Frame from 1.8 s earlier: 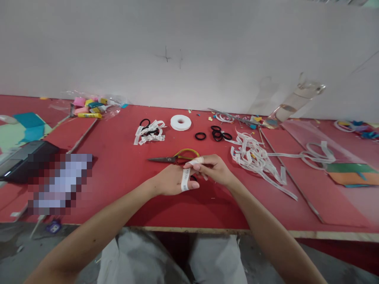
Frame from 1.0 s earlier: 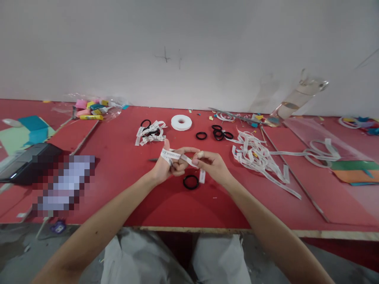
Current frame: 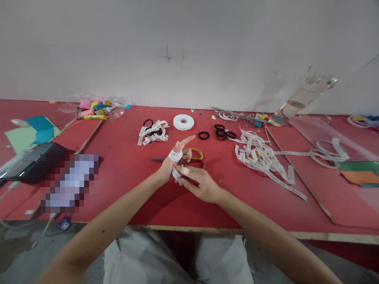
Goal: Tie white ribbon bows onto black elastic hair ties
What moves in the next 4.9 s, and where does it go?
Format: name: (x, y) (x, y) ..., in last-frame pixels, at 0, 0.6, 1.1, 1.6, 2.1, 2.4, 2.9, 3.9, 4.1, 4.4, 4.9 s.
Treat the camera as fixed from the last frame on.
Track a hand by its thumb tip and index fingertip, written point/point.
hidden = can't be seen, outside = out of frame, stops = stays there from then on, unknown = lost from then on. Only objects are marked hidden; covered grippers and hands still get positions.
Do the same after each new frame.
left hand: (184, 139)/(199, 137) (188, 147)/(201, 139) (183, 141)/(200, 138) (170, 133)/(194, 137) (172, 132)/(197, 138) (178, 136)/(196, 135) (186, 145)/(200, 136) (182, 141)/(194, 134) (188, 144)/(197, 136) (191, 150)/(197, 135) (194, 151)/(201, 140)
right hand: (180, 180)/(171, 166) (176, 197)/(171, 172) (190, 172)/(183, 179) (201, 166)/(190, 164) (195, 173)/(185, 172) (189, 178)/(177, 173) (189, 179)/(176, 172) (186, 179)/(171, 172) (187, 176)/(173, 167) (184, 186)/(174, 170) (181, 179)/(175, 168)

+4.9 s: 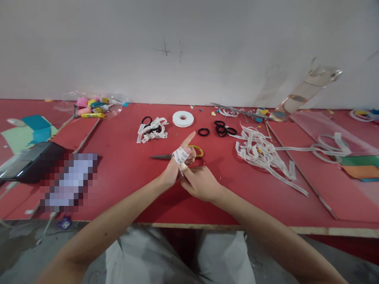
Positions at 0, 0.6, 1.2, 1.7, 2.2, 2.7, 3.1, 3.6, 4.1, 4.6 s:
white printed ribbon strip: (180, 156) (180, 157) (175, 156) (185, 184) (187, 179) (189, 174) (187, 177) (189, 177) (189, 172) (189, 170)
left hand: (194, 148)/(201, 137) (194, 148)/(203, 137) (192, 150)/(207, 147) (206, 192)/(213, 207) (198, 182)/(219, 204) (200, 162)/(217, 193) (198, 177)/(218, 197) (201, 171)/(220, 200) (197, 158)/(217, 198) (199, 161)/(223, 186)
right hand: (182, 177)/(175, 166) (182, 180)/(173, 164) (201, 168)/(190, 161) (186, 177)/(182, 177) (190, 164)/(192, 164) (191, 156)/(193, 158) (195, 154)/(197, 154) (197, 154)/(199, 147) (195, 153)/(198, 154) (195, 153)/(197, 155)

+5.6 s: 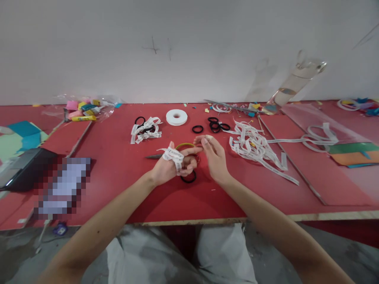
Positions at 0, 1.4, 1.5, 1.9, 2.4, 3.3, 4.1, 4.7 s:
white printed ribbon strip: (174, 156) (177, 168) (177, 168) (178, 169) (170, 168) (173, 169) (186, 185) (187, 184)
left hand: (177, 139)/(205, 152) (196, 172)/(205, 167) (197, 172)/(206, 169) (196, 175)/(204, 166) (184, 173)/(192, 172) (188, 174)/(189, 181) (204, 180)/(230, 213) (200, 173)/(228, 217)
right hand: (203, 140)/(198, 141) (184, 170)/(180, 168) (186, 169)/(179, 168) (185, 173)/(180, 172) (183, 172)/(180, 173) (196, 159)/(186, 158) (179, 168)/(182, 171) (181, 158)/(183, 161)

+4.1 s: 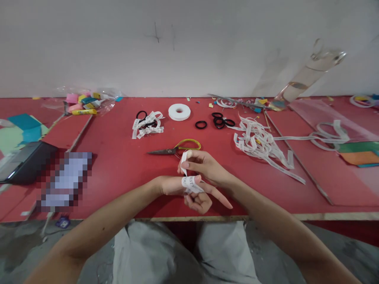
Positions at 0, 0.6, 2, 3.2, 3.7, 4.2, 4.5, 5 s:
white printed ribbon strip: (189, 181) (190, 181) (165, 150) (195, 179) (194, 184) stops
left hand: (209, 178)/(234, 211) (205, 170)/(232, 215) (158, 133)/(182, 145) (209, 195)/(209, 193) (206, 209)/(210, 198) (207, 203)/(210, 204) (204, 200)/(198, 204) (206, 199)/(195, 208)
right hand: (182, 165)/(185, 168) (184, 154)/(186, 157) (179, 163)/(183, 165) (185, 157)/(178, 157) (185, 166)/(189, 167) (188, 168)/(188, 163) stops

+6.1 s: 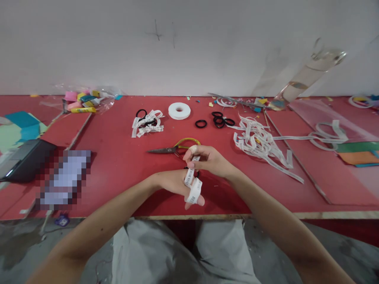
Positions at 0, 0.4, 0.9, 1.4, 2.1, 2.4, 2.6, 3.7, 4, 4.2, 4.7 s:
white printed ribbon strip: (193, 187) (190, 179) (188, 173) (182, 158) (182, 157) (183, 156) (183, 157) (182, 156) (168, 145) stops
left hand: (203, 208)/(188, 206) (204, 178)/(205, 209) (202, 167)/(216, 195) (190, 141)/(201, 165) (189, 139)/(193, 164) (188, 137)/(191, 162) (189, 139)/(192, 163) (190, 140)/(191, 161) (164, 127)/(191, 138) (158, 126)/(185, 134) (159, 125)/(186, 135)
right hand: (187, 165)/(185, 160) (188, 162)/(186, 158) (186, 156)/(186, 154) (188, 160)/(187, 156) (189, 158)/(187, 155) (191, 156)/(187, 156) (189, 157)/(186, 159) (187, 160)/(186, 163) (192, 147)/(187, 145) (177, 167)/(182, 164) (182, 166)/(185, 171)

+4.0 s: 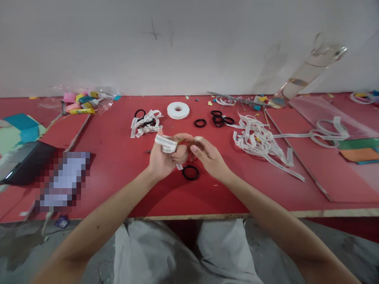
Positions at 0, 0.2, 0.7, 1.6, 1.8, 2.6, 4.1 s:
white printed ribbon strip: (167, 145) (163, 143) (164, 144) (192, 178) (192, 177) (193, 176) (188, 172)
left hand: (162, 127)/(190, 138) (156, 126)/(183, 133) (157, 125)/(185, 135) (208, 174)/(224, 206) (209, 174)/(228, 203) (203, 163)/(211, 220) (201, 170)/(228, 187)
right hand: (191, 146)/(186, 145) (177, 167)/(182, 164) (181, 166)/(185, 170) (184, 161)/(183, 158) (186, 158)/(184, 155) (187, 152)/(187, 149) (190, 146)/(188, 143)

